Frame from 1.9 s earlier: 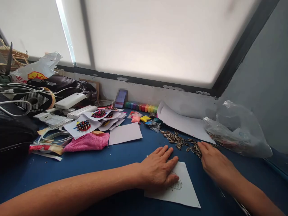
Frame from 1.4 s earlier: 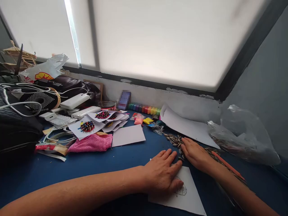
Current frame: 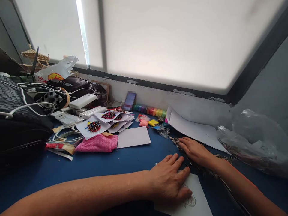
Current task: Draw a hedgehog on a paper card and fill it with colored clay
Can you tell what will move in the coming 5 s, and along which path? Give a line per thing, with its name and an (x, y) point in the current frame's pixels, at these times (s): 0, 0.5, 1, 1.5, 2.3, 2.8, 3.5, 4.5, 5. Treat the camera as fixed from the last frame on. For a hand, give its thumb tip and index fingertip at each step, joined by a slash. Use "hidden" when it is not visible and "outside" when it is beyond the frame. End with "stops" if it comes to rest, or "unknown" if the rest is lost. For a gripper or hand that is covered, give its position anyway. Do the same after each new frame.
light blue clay packet: (158, 128) (158, 128) (156, 129) (159, 130) (154, 132) (154, 130) (152, 133) stops
right hand: (178, 146)/(177, 140) (169, 146)/(168, 140) (154, 135)/(153, 129) (163, 137)/(163, 133) (154, 139)/(153, 134) (159, 131)/(160, 125) (161, 140)/(161, 135) (145, 127)/(146, 123) (146, 136)/(146, 133)

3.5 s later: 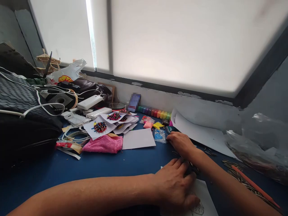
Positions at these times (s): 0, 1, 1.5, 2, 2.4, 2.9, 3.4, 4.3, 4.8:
left hand: (203, 205)/(192, 179) (200, 203)/(198, 172) (203, 202)/(194, 177) (203, 204)/(194, 180) (203, 205)/(194, 176) (203, 204)/(195, 175) (203, 204)/(193, 176) stops
right hand: (166, 143)/(165, 138) (150, 129)/(151, 125) (151, 138)/(151, 135) (152, 135)/(153, 130) (162, 134)/(163, 129) (164, 127)/(165, 123) (164, 124)/(165, 121) (174, 134)/(174, 131) (170, 137)/(170, 133)

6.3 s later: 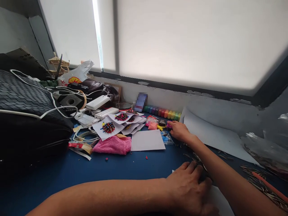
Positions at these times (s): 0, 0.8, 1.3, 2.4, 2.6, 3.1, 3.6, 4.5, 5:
magenta clay packet: (170, 124) (171, 132) (212, 145) (231, 165) (230, 166) (219, 169) (229, 167) (221, 171) (210, 176)
small clear plastic wrapper: hidden hidden hidden (201, 154) (183, 132) hidden hidden hidden hidden
left hand: (221, 215)/(209, 182) (222, 215)/(207, 185) (200, 190)/(210, 184) (197, 152)/(197, 152) (179, 133)/(180, 133) (202, 174)/(199, 167) (201, 178)/(198, 180) (220, 211)/(215, 187) (200, 166)/(200, 166)
right hand: (168, 129)/(169, 124) (169, 135)/(168, 130) (213, 147)/(206, 137) (230, 169)/(220, 157) (228, 168)/(220, 156) (221, 171)/(212, 163) (226, 168)/(217, 163) (222, 172)/(213, 164) (212, 174)/(205, 168)

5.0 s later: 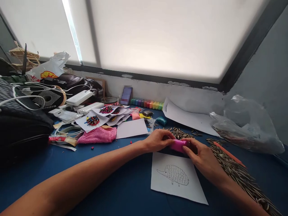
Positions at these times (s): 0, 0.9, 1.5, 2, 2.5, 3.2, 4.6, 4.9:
magenta clay packet: (179, 145) (178, 139) stops
coral clay packet: (135, 116) (138, 115) (173, 132) (173, 141) (172, 139) (177, 140) (171, 147) (171, 149)
left hand: (175, 141)/(176, 142) (150, 118)/(149, 119) (178, 134)/(177, 130) (180, 139)/(177, 140) (178, 134)/(177, 136) (181, 142)/(176, 144) (180, 141)/(178, 150) (181, 143)/(178, 153)
right hand: (182, 146)/(180, 143) (183, 141)/(180, 138) (184, 138)/(178, 139) (184, 139)/(182, 149) (180, 143)/(178, 148) (184, 139)/(181, 150) (177, 149)/(171, 145) (177, 150)/(172, 147)

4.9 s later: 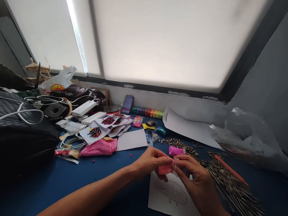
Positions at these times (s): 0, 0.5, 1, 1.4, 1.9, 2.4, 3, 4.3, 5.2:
paper card with hedgehog drawing: (172, 193) (172, 193) (172, 193) (172, 193) (172, 193) (172, 193) (172, 193) (174, 194) (177, 199)
coral clay packet: (166, 167) (166, 168) (164, 168) (163, 166) (162, 160) (153, 151) (141, 151) stops
small piece of coral clay: hidden hidden hidden hidden (172, 170) (177, 160) hidden (187, 155) (191, 156)
left hand: (177, 160)/(175, 170) (177, 161)/(173, 167) (177, 164)/(171, 166) (174, 165)/(170, 166) (170, 159)/(167, 159) (152, 144)/(156, 142) (177, 166)/(176, 168) (169, 174)/(167, 169) (172, 155)/(175, 156)
right hand: (174, 166)/(169, 163) (172, 167)/(170, 170) (172, 169)/(169, 172) (172, 171)/(169, 171) (172, 171)/(174, 177) (176, 158)/(175, 162) (172, 162)/(171, 159) (186, 154)/(186, 155) (190, 152)/(189, 159)

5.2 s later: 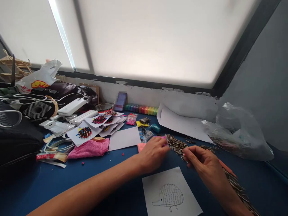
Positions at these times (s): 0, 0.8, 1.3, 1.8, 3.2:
paper card with hedgehog drawing: (169, 195) (161, 174) (162, 175) (162, 179) (164, 174)
small piece of coral clay: (184, 152) (177, 156) (168, 161) (168, 168) (162, 182)
left hand: (165, 151)/(168, 152) (157, 147)/(161, 149) (158, 149)/(162, 149) (161, 152)/(165, 151) (159, 200)/(171, 169)
right hand: (182, 148)/(182, 155) (175, 156)/(176, 163) (168, 161)/(168, 165) (168, 167)/(167, 174) (164, 183)/(163, 187)

